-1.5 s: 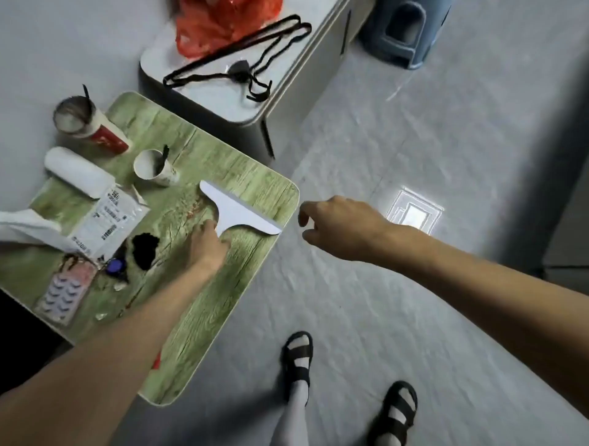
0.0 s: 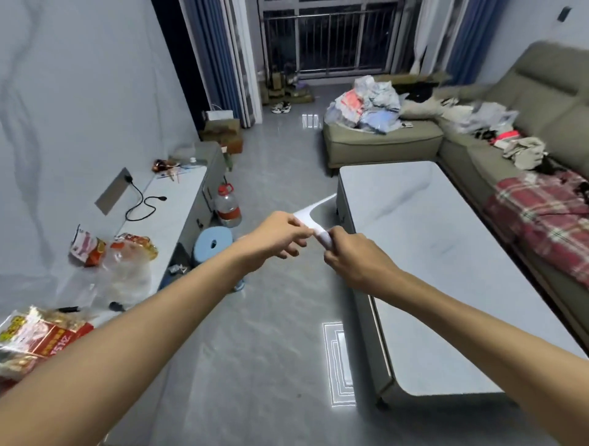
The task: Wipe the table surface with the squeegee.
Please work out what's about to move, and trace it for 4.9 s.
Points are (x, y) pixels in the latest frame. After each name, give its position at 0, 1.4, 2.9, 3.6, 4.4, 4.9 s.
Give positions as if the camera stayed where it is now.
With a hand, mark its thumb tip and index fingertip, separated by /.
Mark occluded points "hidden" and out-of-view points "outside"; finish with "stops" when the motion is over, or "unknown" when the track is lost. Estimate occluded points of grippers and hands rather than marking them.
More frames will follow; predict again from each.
white squeegee: (310, 222) (405, 120) (425, 163) (428, 169) (422, 163) (428, 157)
left hand: (312, 228)/(309, 233) (377, 116)/(382, 120) (392, 172)/(397, 169) (392, 172)/(397, 169) (391, 171)/(397, 169) (388, 161)/(389, 159)
right hand: (331, 247)/(335, 245) (406, 124)/(409, 126) (425, 165)/(426, 167) (423, 172)/(425, 174) (419, 169)/(423, 168) (426, 159)/(426, 163)

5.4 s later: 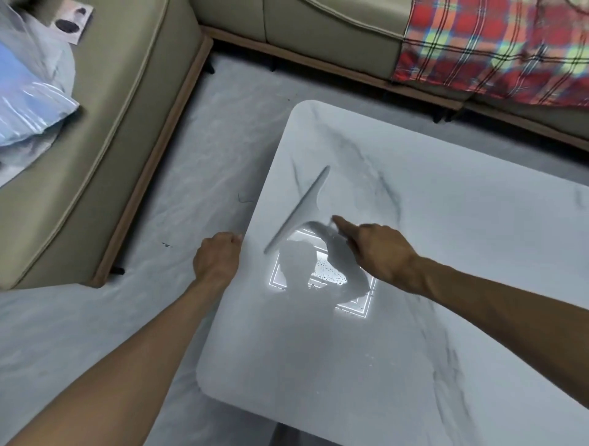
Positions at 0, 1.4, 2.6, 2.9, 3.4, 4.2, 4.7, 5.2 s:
white squeegee: (311, 213) (364, 120) (334, 169) (397, 250) (299, 169) (322, 206) (339, 325) (262, 280)
left hand: (237, 234)/(236, 256) (303, 262)/(282, 228) (294, 265)/(277, 233) (285, 267)/(275, 245) (202, 293)/(210, 311) (222, 334)/(217, 319) (246, 374)/(229, 353) (193, 393)/(192, 382)
right hand: (350, 243)/(337, 219) (381, 147)/(380, 134) (367, 202)/(358, 181) (440, 278)/(424, 260) (309, 200)/(310, 191) (336, 229)/(337, 224) (387, 346)/(366, 323) (282, 316)/(278, 293)

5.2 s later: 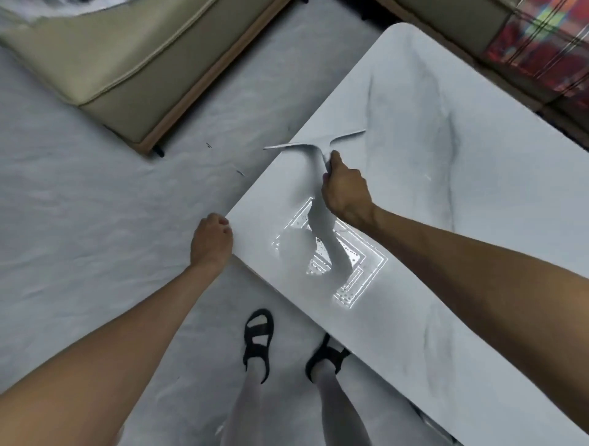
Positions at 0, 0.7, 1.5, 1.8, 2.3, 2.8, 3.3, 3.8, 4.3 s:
white squeegee: (322, 143) (228, 240) (248, 257) (303, 261) (296, 254) (262, 243) (366, 249) (294, 207) (414, 245)
left hand: (222, 227)/(221, 223) (196, 241)/(195, 221) (214, 244)/(217, 220) (255, 260)/(257, 230) (222, 248)/(235, 248) (225, 236)/(229, 229) (267, 245)/(270, 232) (240, 230)/(241, 220) (272, 250)/(275, 232)
right hand: (328, 182)/(329, 166) (262, 251)/(253, 234) (288, 270)/(269, 254) (350, 275)/(329, 259) (335, 259)/(322, 246) (305, 248)/(292, 238) (411, 263)/(397, 248) (340, 218)/(327, 208) (454, 270)/(445, 258)

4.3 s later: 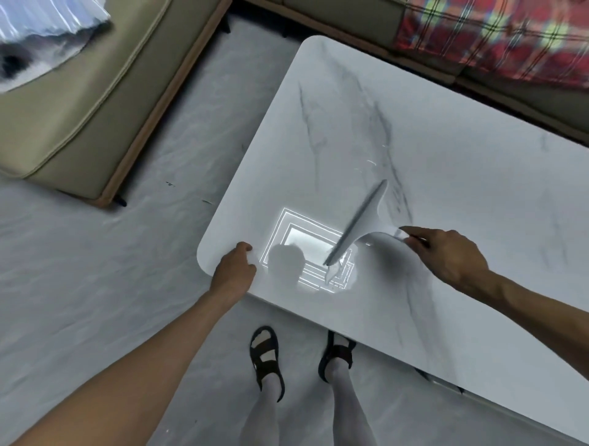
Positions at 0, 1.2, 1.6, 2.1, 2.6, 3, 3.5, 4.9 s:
white squeegee: (372, 223) (230, 278) (288, 270) (391, 285) (377, 306) (363, 308) (340, 291) (474, 303)
left hand: (249, 262)/(248, 245) (207, 265)/(206, 278) (235, 278)/(234, 265) (295, 298)/(295, 275) (294, 296)/(288, 271) (285, 286)/(288, 275) (287, 289)/(292, 276) (336, 287)/(330, 277)
right hand: (408, 234)/(400, 226) (266, 271)/(254, 266) (327, 274)/(313, 267) (431, 293)/(413, 282) (420, 309)/(403, 299) (396, 306)/(387, 299) (376, 296)/(365, 289) (505, 301)/(487, 294)

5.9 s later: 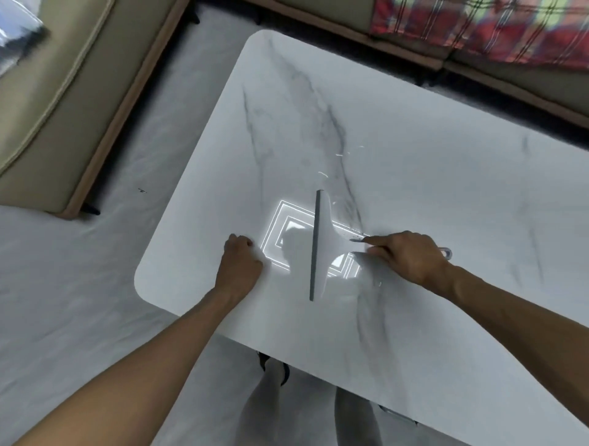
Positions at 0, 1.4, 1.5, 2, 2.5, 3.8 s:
white squeegee: (333, 245) (409, 201) (395, 148) (370, 82) (452, 124) (510, 165)
left hand: (257, 263)/(258, 248) (296, 233)/(255, 195) (311, 226)/(271, 182) (329, 220)/(291, 174) (350, 222)/(338, 168) (362, 220)/(355, 173)
right hand: (377, 246)/(364, 241) (455, 202)/(430, 188) (443, 159)/(426, 144) (404, 107)/(389, 97) (485, 147)/(476, 129) (523, 201)/(515, 186)

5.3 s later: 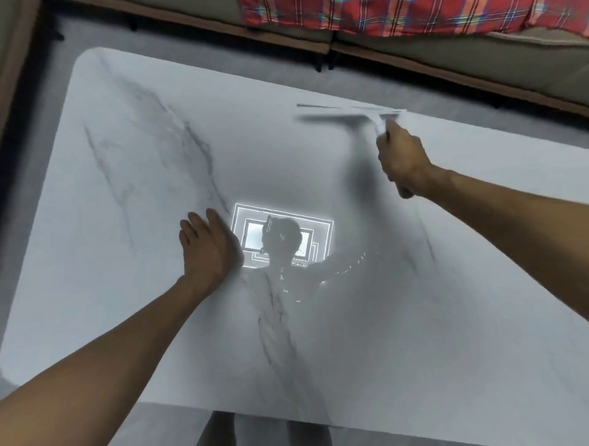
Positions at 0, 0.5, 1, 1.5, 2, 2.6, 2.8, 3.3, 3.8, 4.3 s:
white squeegee: (371, 115) (253, 181) (357, 259) (344, 267) (331, 275) (383, 339) (284, 402) (250, 385) (403, 337) (220, 411)
left hand: (222, 239)/(209, 216) (193, 265)/(190, 263) (222, 312)/(209, 277) unknown
right hand: (385, 143)/(376, 141) (290, 216)/(280, 192) (398, 282)/(387, 261) unknown

